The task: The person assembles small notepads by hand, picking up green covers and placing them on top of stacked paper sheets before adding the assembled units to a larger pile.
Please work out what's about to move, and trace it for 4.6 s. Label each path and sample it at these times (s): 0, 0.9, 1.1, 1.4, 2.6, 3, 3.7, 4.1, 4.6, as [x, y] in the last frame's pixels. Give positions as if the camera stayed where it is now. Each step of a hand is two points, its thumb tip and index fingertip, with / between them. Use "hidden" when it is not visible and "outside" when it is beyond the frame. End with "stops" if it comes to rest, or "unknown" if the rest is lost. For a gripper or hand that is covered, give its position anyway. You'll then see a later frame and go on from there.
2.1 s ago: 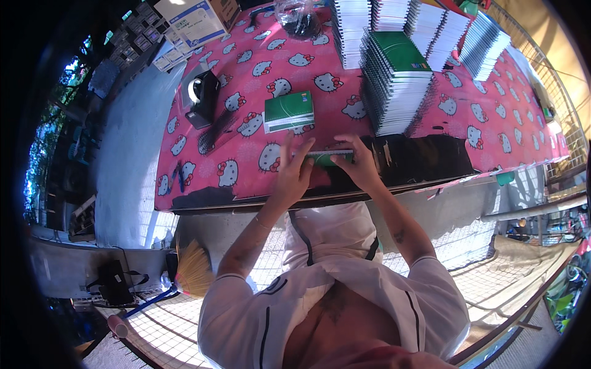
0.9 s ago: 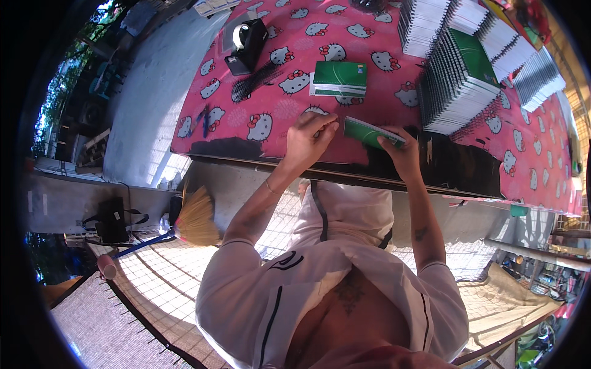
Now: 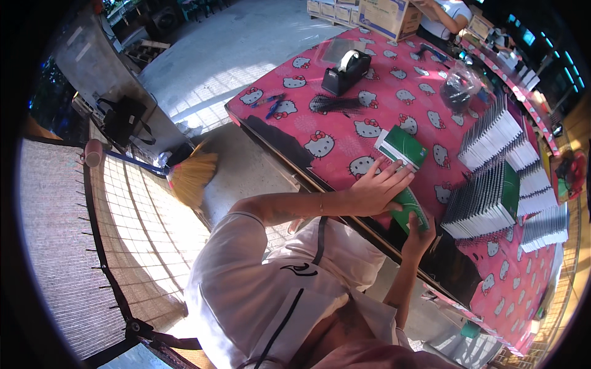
green notepad: [408, 208] [407, 213] [401, 215] [407, 216] [399, 213] [392, 206] [401, 219] [401, 221] [519, 201]
left hand: [399, 208]/[410, 181] [387, 230]/[402, 202] [400, 204]/[413, 169] [400, 214]/[414, 177] [397, 214]/[407, 202] [392, 237]/[408, 206] [405, 220]/[409, 214] [399, 221]/[406, 213] [532, 188]/[542, 182]
right hand: [411, 213]/[415, 208] [409, 216]/[413, 209] [406, 216]/[409, 209] [407, 216]/[412, 209] [392, 216]/[396, 205] [392, 219]/[398, 204] [411, 225]/[413, 216] [415, 221]/[419, 222] [522, 213]/[533, 200]

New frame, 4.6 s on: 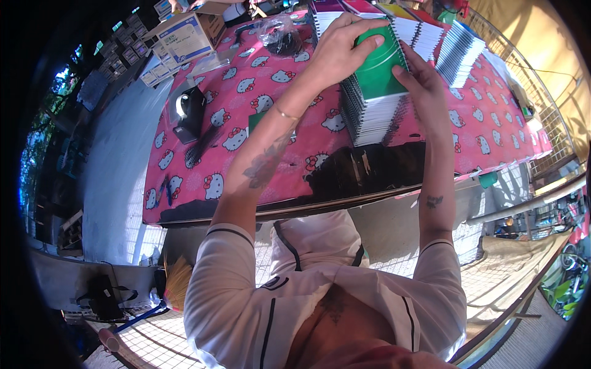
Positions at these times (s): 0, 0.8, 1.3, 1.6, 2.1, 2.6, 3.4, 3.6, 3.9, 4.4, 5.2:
green notepad: [262, 124] [266, 123] [312, 166] [309, 166] [308, 167] [308, 168] [304, 173] stops
left hand: [379, 40]/[386, 25] [265, 144]/[273, 131] [219, 131]/[216, 127] [209, 141]/[205, 141] [276, 168]/[275, 161] [282, 165]/[280, 154] [288, 171]/[286, 164] [287, 171]/[284, 163] [284, 170]/[281, 161] [284, 161]/[281, 154] [302, 159]/[277, 128]
right hand: [393, 67]/[397, 46] [324, 159]/[316, 147] [325, 164]/[326, 153] [318, 167]/[315, 159] [317, 169]/[313, 160] [317, 171]/[312, 161] [315, 173]/[309, 164] stops

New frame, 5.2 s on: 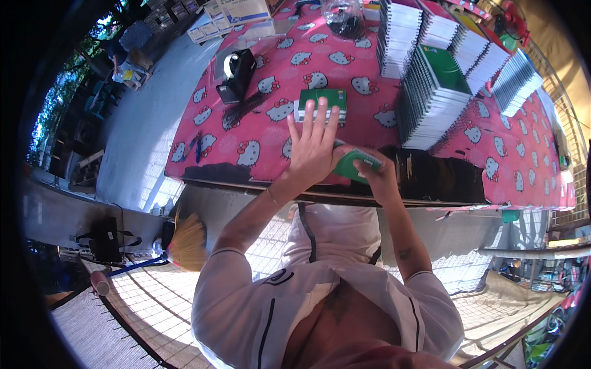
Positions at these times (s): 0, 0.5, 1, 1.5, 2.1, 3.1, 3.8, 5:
green notepad: [354, 163] [351, 164] [350, 167] [352, 159] [355, 160] [343, 156] [360, 165] [441, 68]
left hand: [350, 147]/[332, 109] [341, 159]/[345, 147] [338, 162]/[340, 148] [354, 198]/[351, 160] [352, 170]/[352, 139] [362, 177]/[363, 148] [361, 164]/[362, 156] [417, 66]/[429, 64]
right hand: [356, 162]/[355, 149] [360, 166]/[357, 153] [358, 169]/[354, 157] [357, 165]/[355, 151] [355, 166]/[352, 155] [350, 166]/[348, 153] [379, 165]/[376, 159] [450, 95]/[462, 79]

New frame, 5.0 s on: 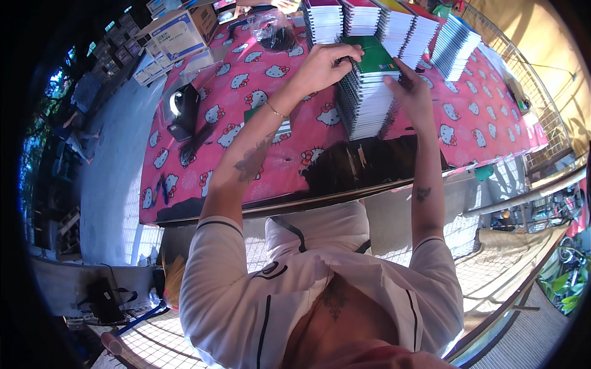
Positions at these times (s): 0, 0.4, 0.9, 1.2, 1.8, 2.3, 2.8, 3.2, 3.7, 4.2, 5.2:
green notepad: [259, 118] [266, 117] [307, 162] [308, 163] [311, 157] [310, 158] [310, 160] [313, 161] [314, 164] [316, 158] [322, 163]
left hand: [345, 61]/[357, 55] [263, 133]/[271, 121] [305, 164]/[299, 143] [209, 134]/[199, 127] [276, 156]/[275, 149] [281, 154]/[278, 148] [286, 158]/[285, 147] [303, 156]/[291, 130] [298, 157]/[300, 143] [314, 183]/[300, 150] [329, 184]/[316, 147]
right hand: [384, 78]/[395, 60] [356, 151]/[354, 136] [317, 165]/[317, 150] [321, 164]/[319, 155] [322, 159]/[317, 150] [322, 160]/[317, 152] [322, 163]/[318, 154] [322, 159]/[318, 150] [325, 162]/[320, 154] [323, 158]/[319, 149] [319, 172]/[314, 157]

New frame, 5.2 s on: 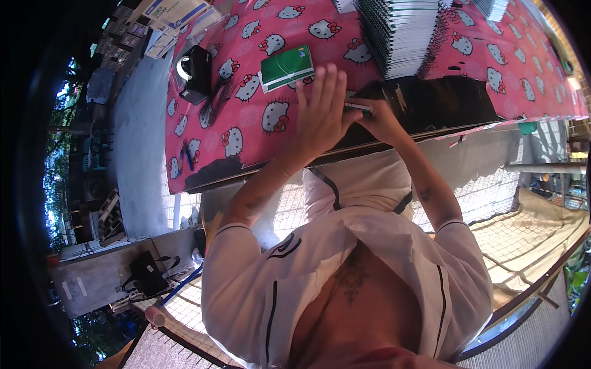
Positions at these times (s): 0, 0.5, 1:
left hand: [363, 131]/[344, 90] [358, 115]/[351, 88] [356, 113]/[355, 104]
right hand: [351, 118]/[344, 102] [349, 118]/[345, 102] [372, 110]/[372, 106]

